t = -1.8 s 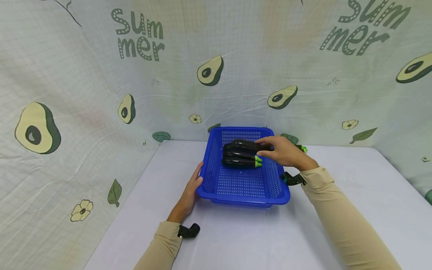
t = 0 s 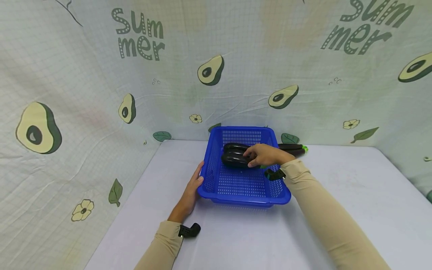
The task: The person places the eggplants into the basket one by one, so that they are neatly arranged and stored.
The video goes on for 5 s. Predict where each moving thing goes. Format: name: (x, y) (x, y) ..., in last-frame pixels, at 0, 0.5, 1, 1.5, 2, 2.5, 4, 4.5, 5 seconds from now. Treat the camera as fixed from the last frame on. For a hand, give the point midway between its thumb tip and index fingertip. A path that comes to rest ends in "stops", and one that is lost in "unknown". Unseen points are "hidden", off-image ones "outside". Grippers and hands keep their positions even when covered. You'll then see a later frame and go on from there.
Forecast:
dark purple eggplant: (241, 160) (240, 164) (241, 166) (242, 168) (242, 169) (242, 169) stops
right hand: (248, 163) (248, 165) (249, 166) (250, 167) (251, 167) (251, 167) (261, 147) (279, 139) (291, 144)

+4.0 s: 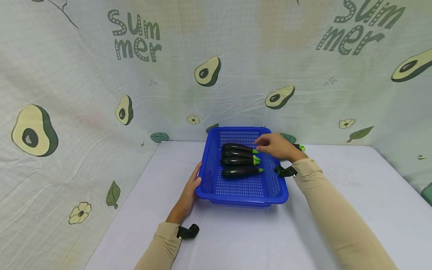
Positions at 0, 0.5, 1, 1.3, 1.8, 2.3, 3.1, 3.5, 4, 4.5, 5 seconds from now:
right hand: (259, 147) (276, 139) (288, 144) (292, 147) (293, 150) (292, 152) (290, 155) (289, 155) (290, 156) (294, 155) (297, 154)

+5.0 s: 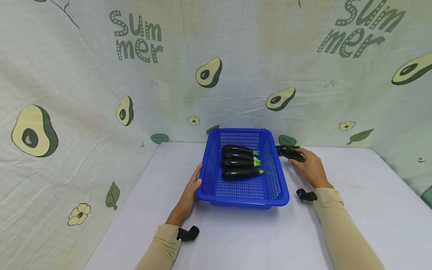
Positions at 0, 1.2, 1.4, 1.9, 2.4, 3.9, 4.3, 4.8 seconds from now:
dark purple eggplant: (292, 154) (296, 149) (295, 147) (293, 144) (289, 144) (265, 142) (257, 143) (249, 151)
right hand: (298, 156) (301, 150) (300, 149) (298, 146) (293, 145) (268, 139) (259, 140) (249, 150)

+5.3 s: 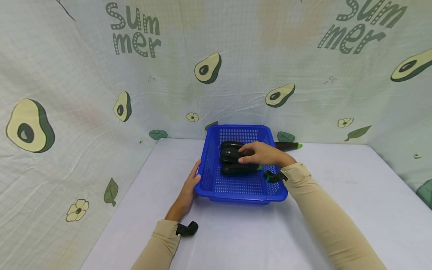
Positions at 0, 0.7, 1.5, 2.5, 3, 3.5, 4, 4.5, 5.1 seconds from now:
dark purple eggplant: (240, 157) (238, 172) (239, 172) (238, 173) (237, 174) (237, 174) (237, 174) (238, 176) (239, 178)
right hand: (240, 158) (237, 172) (237, 173) (236, 174) (235, 176) (234, 176) (235, 176) (235, 176) (241, 157)

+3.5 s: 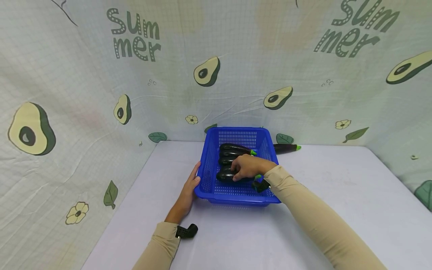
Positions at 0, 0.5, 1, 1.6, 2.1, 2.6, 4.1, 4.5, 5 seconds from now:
right hand: (234, 178) (234, 178) (234, 178) (241, 158) (267, 138) (281, 142) (287, 149) stops

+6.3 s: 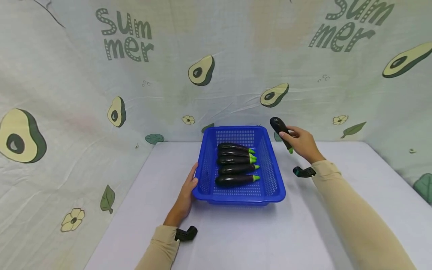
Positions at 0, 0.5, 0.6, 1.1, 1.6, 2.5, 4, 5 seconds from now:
dark purple eggplant: (281, 133) (275, 129) (273, 129) (260, 131) (250, 144) (241, 157) (238, 178) (239, 191)
right hand: (287, 130) (280, 125) (278, 125) (263, 127) (251, 140) (240, 158) (238, 181) (239, 185)

